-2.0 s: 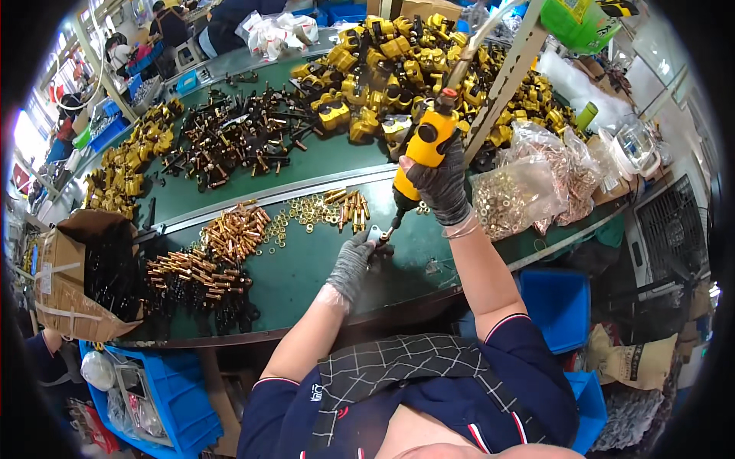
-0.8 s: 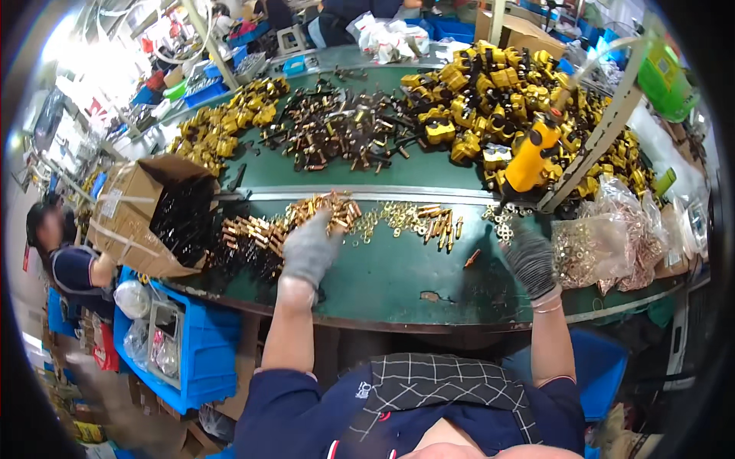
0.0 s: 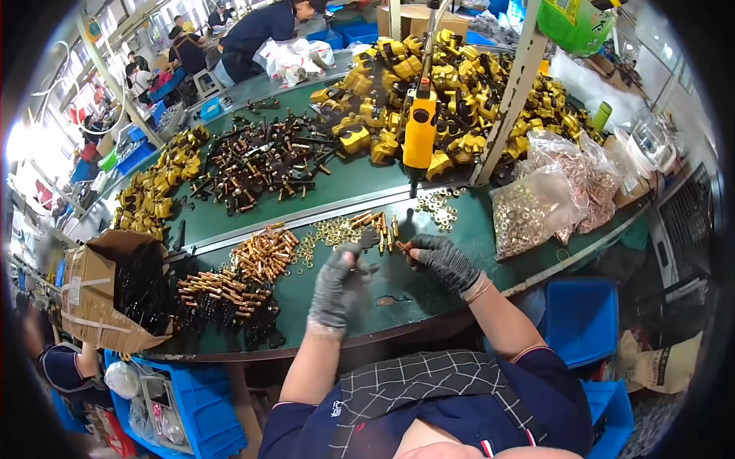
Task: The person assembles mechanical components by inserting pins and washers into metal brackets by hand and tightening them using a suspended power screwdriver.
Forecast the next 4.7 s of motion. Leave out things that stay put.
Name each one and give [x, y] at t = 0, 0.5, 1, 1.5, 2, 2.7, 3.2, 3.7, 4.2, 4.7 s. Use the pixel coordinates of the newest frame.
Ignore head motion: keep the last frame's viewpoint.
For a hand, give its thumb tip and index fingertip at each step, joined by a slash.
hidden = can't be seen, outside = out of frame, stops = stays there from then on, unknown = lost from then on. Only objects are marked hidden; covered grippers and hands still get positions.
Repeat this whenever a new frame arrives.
yellow power screwdriver: [419, 132] [419, 132] [419, 132] [419, 132] [419, 132] [427, 182] [420, 191] [433, 189] [441, 150] [441, 150]
black metal bracket: [364, 242] [397, 270] [400, 258] [393, 259] [400, 257] [398, 259] [399, 260] hidden hidden hidden
brass pin: [404, 248] [404, 267] hidden hidden hidden hidden hidden hidden hidden hidden
left hand: [346, 255]/[356, 241] [393, 273]/[406, 262] [398, 265]/[403, 260] [395, 265]/[399, 256] [401, 263]/[408, 254] [399, 262]/[406, 257] [399, 263]/[405, 256] [362, 240]/[346, 218] [279, 306]/[268, 299] [274, 270]/[294, 263]
right hand: [413, 252]/[407, 252] [409, 268]/[409, 264] [445, 234]/[452, 222] [411, 260]/[402, 254] [428, 193]/[449, 173] [403, 215]/[411, 168] [398, 224]/[409, 176] [420, 203]/[434, 169] [421, 238]/[432, 220] [399, 228]/[409, 220]

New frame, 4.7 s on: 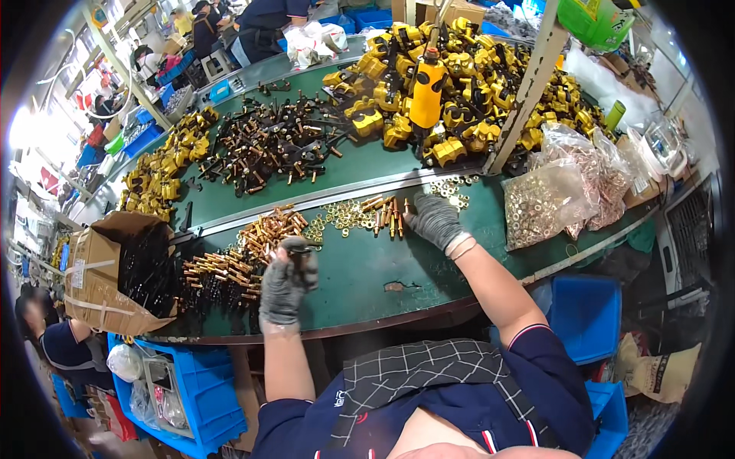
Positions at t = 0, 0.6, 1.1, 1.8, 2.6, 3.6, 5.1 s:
yellow power screwdriver: [427, 94] [427, 94] [427, 94] [427, 94] [427, 94] [436, 179] [457, 151]
black metal bracket: [299, 252] [387, 240] [390, 245] [402, 246] [404, 251] [407, 248] hidden
brass pin: [407, 208] [406, 240] hidden hidden hidden hidden hidden
left hand: [281, 248]/[302, 242] [382, 244]/[397, 241] [383, 247]/[392, 241] [405, 253]/[412, 243] [409, 258]/[414, 248] [407, 252]/[415, 247] [277, 270]/[269, 271]
right hand: [408, 211]/[419, 203] [405, 245]/[409, 235] [445, 233]/[448, 222] [419, 251]/[411, 244] [407, 248]/[419, 243] [409, 200]/[420, 153] [437, 168]/[452, 141]

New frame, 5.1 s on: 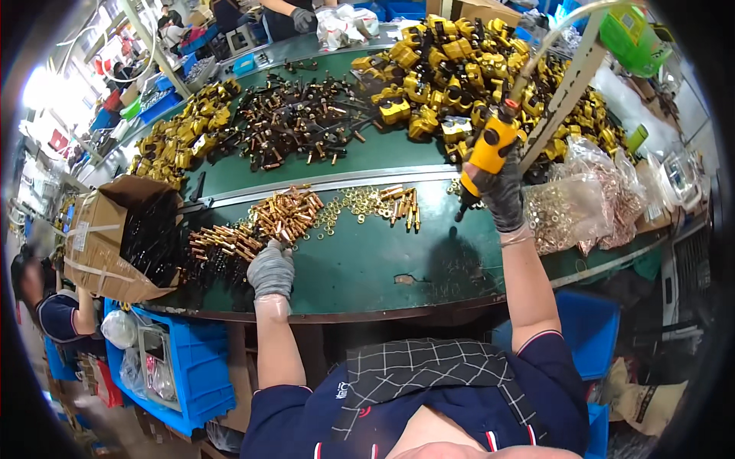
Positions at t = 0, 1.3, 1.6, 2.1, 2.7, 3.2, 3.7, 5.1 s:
yellow power screwdriver: [488, 153] [487, 131] [487, 131] [487, 131] [487, 131] [487, 131] [487, 131] [473, 141]
left hand: [289, 250]/[280, 249] [412, 248]/[428, 237] [412, 247]/[427, 238] [417, 249]/[431, 246] [427, 246]/[436, 245] stops
right hand: [466, 166]/[483, 141] [434, 245]/[425, 247] [439, 243]/[427, 246] [438, 252]/[433, 250] [488, 213]/[490, 206] [439, 247]/[433, 242] [429, 243]/[437, 238] [466, 151]/[457, 128]

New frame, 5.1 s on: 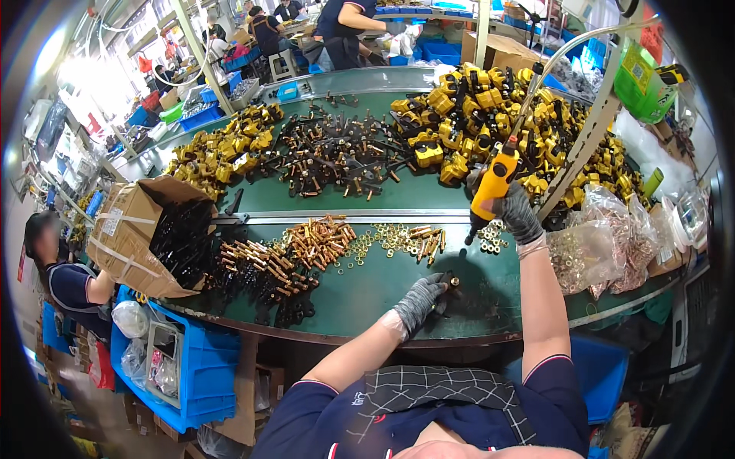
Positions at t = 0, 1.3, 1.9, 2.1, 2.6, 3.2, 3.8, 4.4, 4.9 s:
yellow power screwdriver: [494, 186] [498, 219] [480, 172] stops
black metal bracket: hidden hidden hidden [325, 253] [425, 265] [436, 274] [439, 280] [438, 271] [440, 270]
brass pin: hidden hidden hidden hidden [436, 269] [445, 277] [447, 284] hidden hidden
left hand: [447, 281]/[456, 279] [422, 252]/[419, 233] [314, 273]/[316, 268] [322, 260]/[329, 244] [421, 273]/[433, 260] [430, 279]/[443, 274] [431, 286]/[446, 281] [436, 273]/[444, 271] [438, 273]/[445, 268]
right hand: [488, 195]/[482, 173] [485, 226]/[503, 202] [462, 261]/[468, 252] [442, 253]/[436, 246] [443, 273]/[438, 263] [450, 281]/[455, 278] [453, 285]/[456, 280] [472, 265]/[472, 260] [451, 275]/[449, 271]

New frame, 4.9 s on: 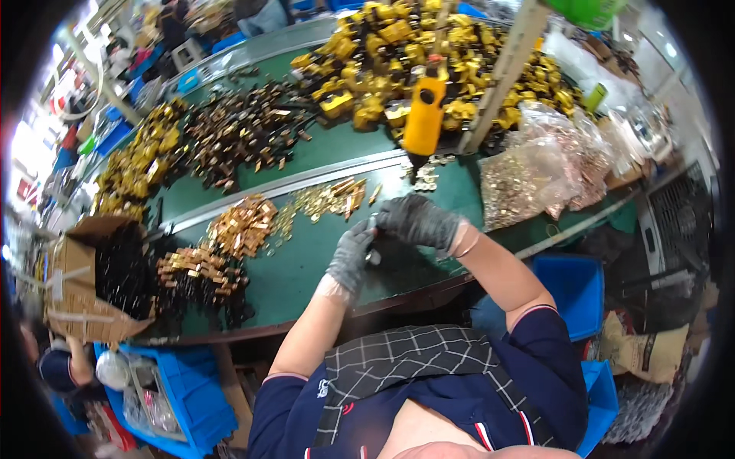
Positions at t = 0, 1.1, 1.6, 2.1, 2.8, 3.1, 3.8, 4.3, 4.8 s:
yellow power screwdriver: [424, 114] [424, 114] [424, 114] [424, 114] [424, 114] [424, 114] [404, 151] [401, 153] [396, 160]
right hand: [386, 229]/[383, 225] [385, 230]/[386, 224] [388, 230]/[378, 226] [381, 232]/[379, 225] [382, 234]/[383, 224] [400, 154]/[416, 136] [380, 169]/[389, 124] [376, 175]/[388, 128] [377, 182]/[386, 141]

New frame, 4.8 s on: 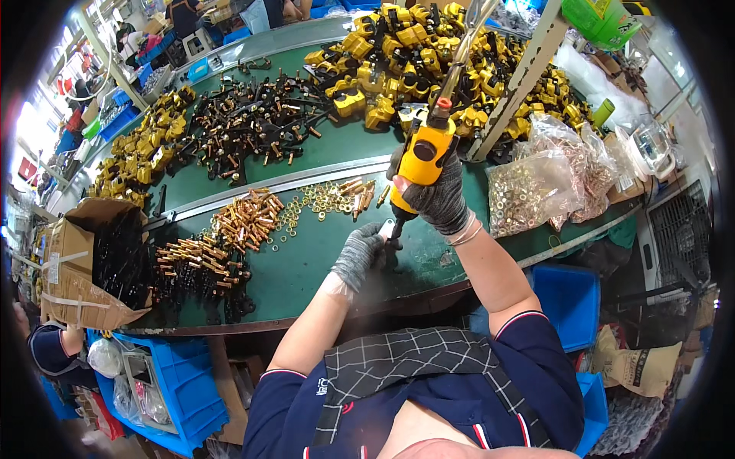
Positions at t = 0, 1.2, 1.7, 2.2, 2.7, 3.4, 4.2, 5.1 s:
yellow power screwdriver: [419, 164] [408, 100] stops
black metal bracket: hidden [306, 240] [374, 223] [362, 242] [349, 246] [345, 246] [384, 230] [383, 231]
brass pin: [382, 196] [387, 201] [390, 225] [373, 237] [355, 244] hidden hidden hidden
left hand: [386, 236]/[393, 232] [287, 238]/[311, 228] [374, 229]/[387, 225] [352, 247]/[368, 238] [341, 255]/[355, 241] [344, 251]/[349, 242] [389, 238]/[394, 231] [386, 238]/[393, 230]
right hand: [395, 184]/[407, 144] [395, 197]/[396, 196] [395, 228]/[394, 218] [383, 242]/[380, 232] [368, 252]/[361, 242] [358, 209]/[365, 204] [399, 241]/[392, 237] [390, 234]/[399, 229]

